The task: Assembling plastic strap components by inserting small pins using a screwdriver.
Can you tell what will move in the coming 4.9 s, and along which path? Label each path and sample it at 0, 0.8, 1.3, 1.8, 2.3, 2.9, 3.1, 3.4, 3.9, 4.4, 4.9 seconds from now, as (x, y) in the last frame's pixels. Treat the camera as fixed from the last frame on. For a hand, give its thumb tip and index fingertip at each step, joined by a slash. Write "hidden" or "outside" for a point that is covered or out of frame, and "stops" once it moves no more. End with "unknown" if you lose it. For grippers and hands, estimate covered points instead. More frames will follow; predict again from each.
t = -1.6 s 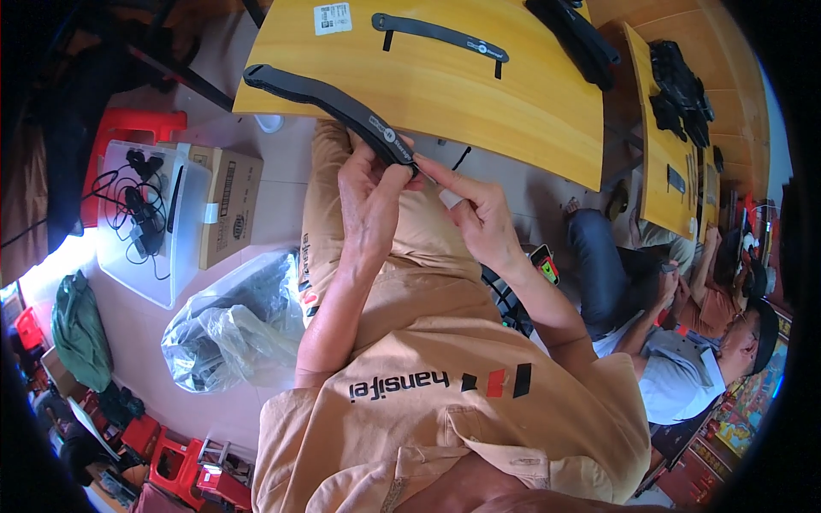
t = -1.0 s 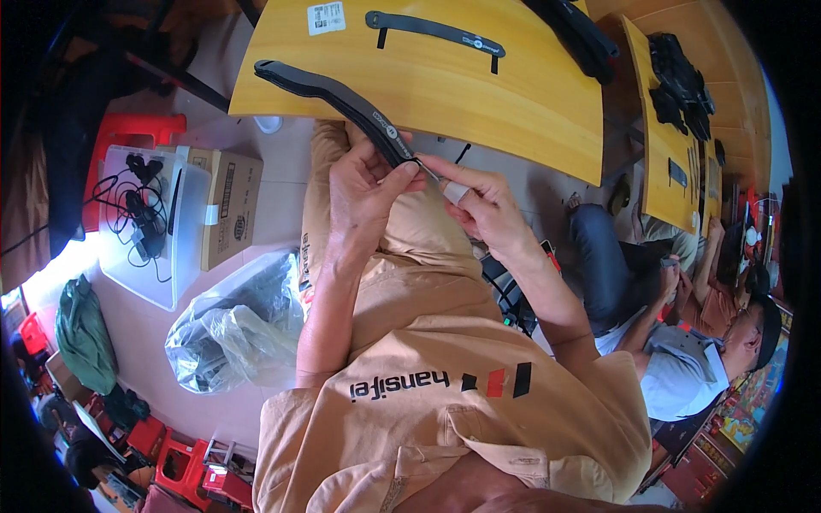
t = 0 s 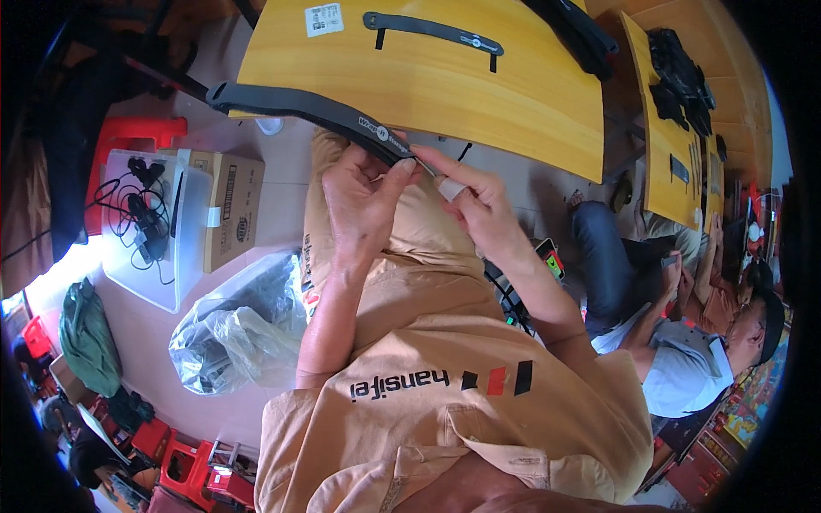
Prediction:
bundle of black straps: (321, 109) (385, 121) (399, 148) (409, 162) (416, 157) (376, 160) (354, 147) (337, 146) (300, 159) (310, 156) (318, 145)
orange-handled screwdriver: (432, 173) (450, 204) (442, 244) (449, 243) (448, 251) (476, 212) (461, 205) (438, 208) stops
left hand: (410, 160)/(402, 138) (424, 215)/(426, 196) (425, 246)/(429, 231) (433, 259)/(438, 242) (433, 254)/(438, 242) (414, 224)/(420, 211) (393, 198)/(401, 183) (394, 196)/(396, 176) (406, 194)/(396, 169) (411, 188)/(402, 164) (397, 186)/(394, 168)
right hand: (460, 197)/(425, 153) (441, 211)/(443, 192) (456, 251)/(446, 240) (456, 260)/(456, 254) (446, 264)/(457, 256) (455, 228)/(457, 213) (474, 214)/(450, 180) (460, 221)/(430, 182) (457, 221)/(424, 174) (457, 214)/(426, 163) (443, 204)/(404, 167)

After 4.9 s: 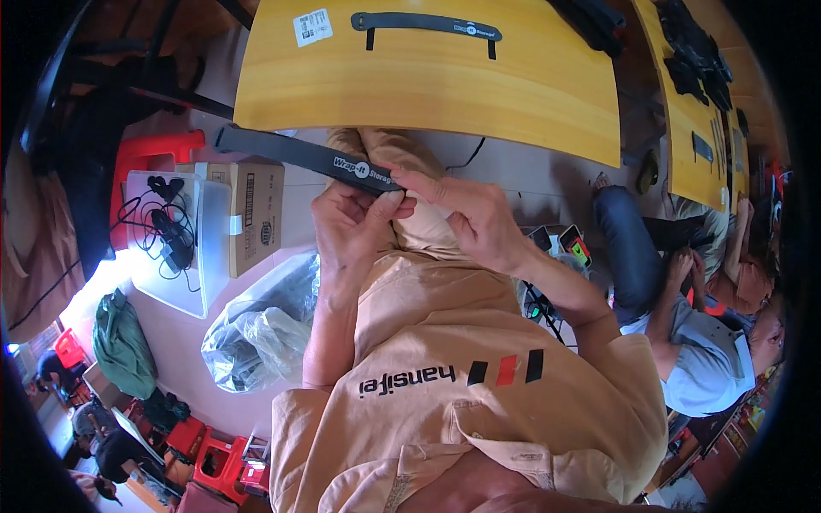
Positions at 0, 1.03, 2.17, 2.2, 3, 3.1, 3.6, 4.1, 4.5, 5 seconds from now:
bundle of black straps: (312, 156) (337, 144) (394, 168) (398, 167) (407, 171) (411, 176) (420, 175) (436, 211) (388, 310) (254, 115)
orange-handled screwdriver: (437, 204) (426, 199) (428, 257) (429, 256) (451, 231) (452, 226) (447, 254) (561, 229) (643, 209) (697, 170)
black strap with white logo: hidden hidden hidden hidden hidden hidden hidden (451, 240) (594, 203) (620, 96)
left hand: (394, 189)/(390, 171) (398, 190)/(399, 176) (417, 260)/(423, 251) (419, 261)/(424, 252) (428, 261)/(429, 251) (428, 262)/(434, 254) (430, 255)/(430, 257) (411, 300)/(421, 296) (325, 346)/(332, 345) (274, 187)/(275, 164)
right hand: (446, 202)/(398, 170) (449, 206)/(405, 167) (449, 260)/(439, 252) (449, 262)/(440, 254) (444, 258)/(447, 261) (446, 255)/(451, 264) (443, 267)/(451, 254) (486, 221)/(484, 235) (704, 145)/(704, 177) (681, 172)/(683, 177)

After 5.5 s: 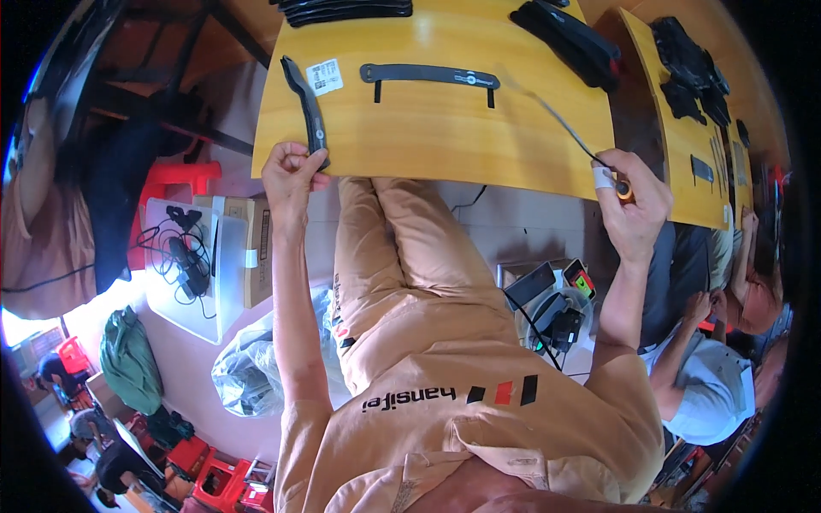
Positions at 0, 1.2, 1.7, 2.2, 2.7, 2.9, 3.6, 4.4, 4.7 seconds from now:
orange-handled screwdriver: (620, 183) (565, 159) (535, 100) (524, 98) stops
black strap with white logo: (554, 115) (458, 158) (434, 90) (435, 82) stops
left hand: (322, 150)/(307, 148) (417, 167)/(410, 163) (368, 95)/(365, 85) (363, 90)/(362, 80) stops
right hand: (602, 171)/(605, 162) (530, 167)/(531, 163) (509, 105)/(508, 102) (501, 99)/(500, 92) (501, 100)/(503, 94) stops

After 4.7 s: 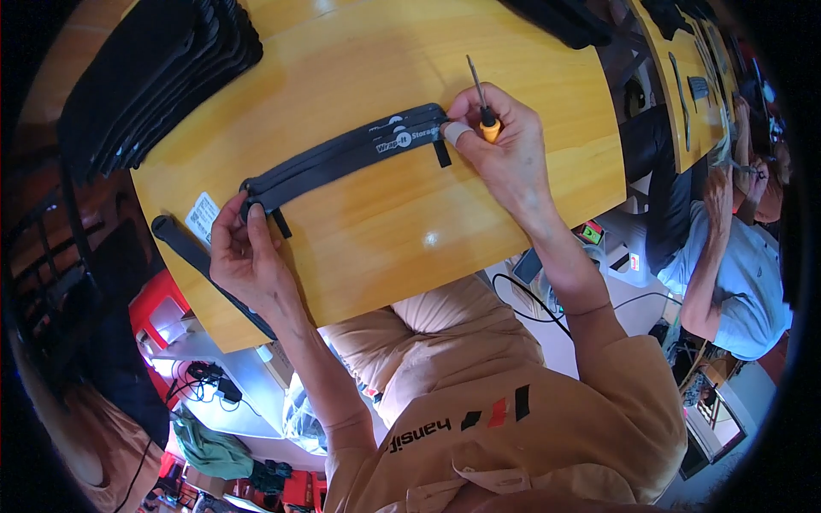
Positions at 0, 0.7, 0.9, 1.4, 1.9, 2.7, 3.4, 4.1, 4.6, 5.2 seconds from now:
bundle of black straps: (205, 263) (205, 263) (205, 263) (205, 263) (205, 263) (205, 263) (240, 329) (284, 374) (262, 394) (286, 412)
orange-handled screwdriver: (488, 115) (487, 114) (486, 116) (480, 118) (474, 117) (474, 80) (497, 189) (443, 316) (409, 381) (413, 357)
black strap with white logo: (346, 159) (342, 161) (343, 159) (341, 160) (338, 160) (333, 147) (329, 166) stops
left hand: (255, 207)/(245, 195) (255, 206)/(246, 196) (255, 204)/(246, 194) (252, 206)/(242, 194) (250, 203)/(241, 193) (230, 206)/(230, 202) (253, 355)/(268, 330) (295, 401)/(308, 369) (314, 417)/(301, 384) (340, 418)/(333, 394)
right hand: (451, 126)/(457, 118) (450, 127)/(455, 121) (452, 125)/(456, 117) (451, 126)/(452, 117) (449, 126)/(450, 116) (446, 94)/(441, 93) (462, 201)/(446, 189) (420, 398)/(373, 403) (452, 369)/(381, 383) (449, 362)/(385, 351)

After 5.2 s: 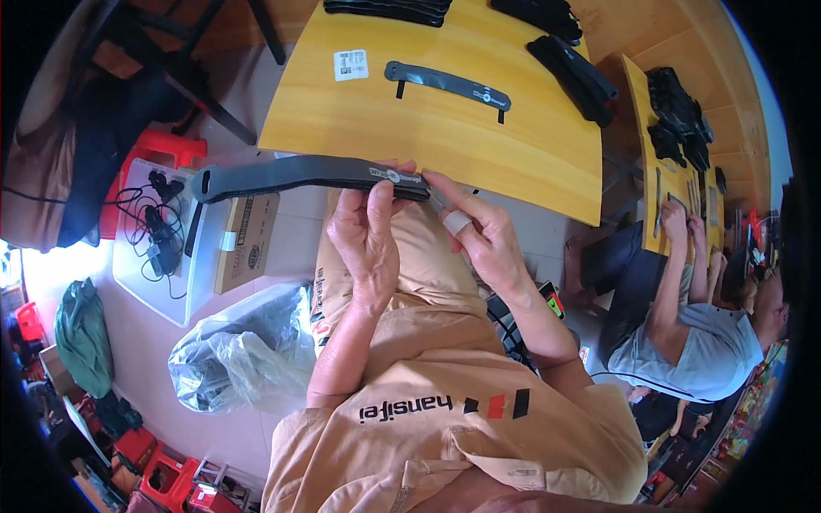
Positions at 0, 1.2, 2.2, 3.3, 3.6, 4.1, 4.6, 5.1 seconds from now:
bundle of black straps: (318, 172) (339, 146) (401, 196) (313, 113) (331, 100) (330, 83) stops
orange-handled screwdriver: (443, 205) hidden (424, 283) (642, 207) (642, 200) (578, 191) (552, 150) (536, 121)
black strap with white logo: hidden hidden hidden (571, 149) (555, 175) (494, 197) (454, 132) (451, 99)
left hand: (383, 180)/(390, 163) (413, 192)/(409, 192) (415, 279)/(415, 289) (317, 151)/(320, 181) (321, 140)/(324, 178) (488, 209)/(493, 201) (393, 119)/(397, 118) (391, 81)/(390, 75)
right hand: (461, 235)/(432, 179) (455, 225)/(426, 183) (430, 293)/(438, 279) (623, 208)/(627, 210) (618, 194)/(619, 182) (545, 202)/(540, 183) (526, 154)/(525, 152) (512, 120)/(512, 114)

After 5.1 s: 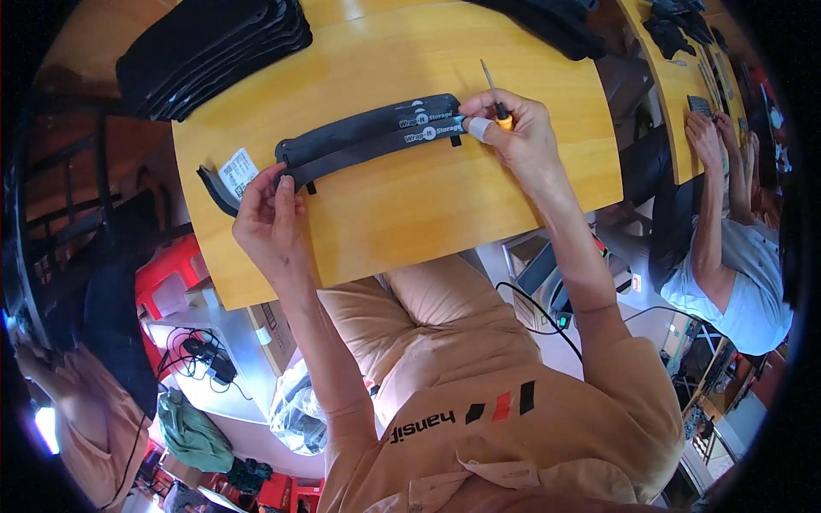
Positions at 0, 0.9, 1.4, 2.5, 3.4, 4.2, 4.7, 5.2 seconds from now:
orange-handled screwdriver: (502, 110) (499, 113) (500, 113) (501, 113) (500, 113) (494, 106) (482, 97) (533, 101)
left hand: (290, 176)/(285, 163) (285, 174)/(279, 166) (287, 174)/(279, 164) (288, 171)/(281, 164) (287, 170)/(282, 164) (290, 166)/(283, 159) (284, 161)/(279, 158) (354, 175)/(341, 151)
right hand: (469, 124)/(464, 115) (469, 124)/(471, 112) (469, 124)/(471, 113) (471, 122)/(477, 115) (470, 120)/(476, 115) (463, 115)/(471, 111) (454, 111)/(465, 110) (501, 103)/(501, 102)

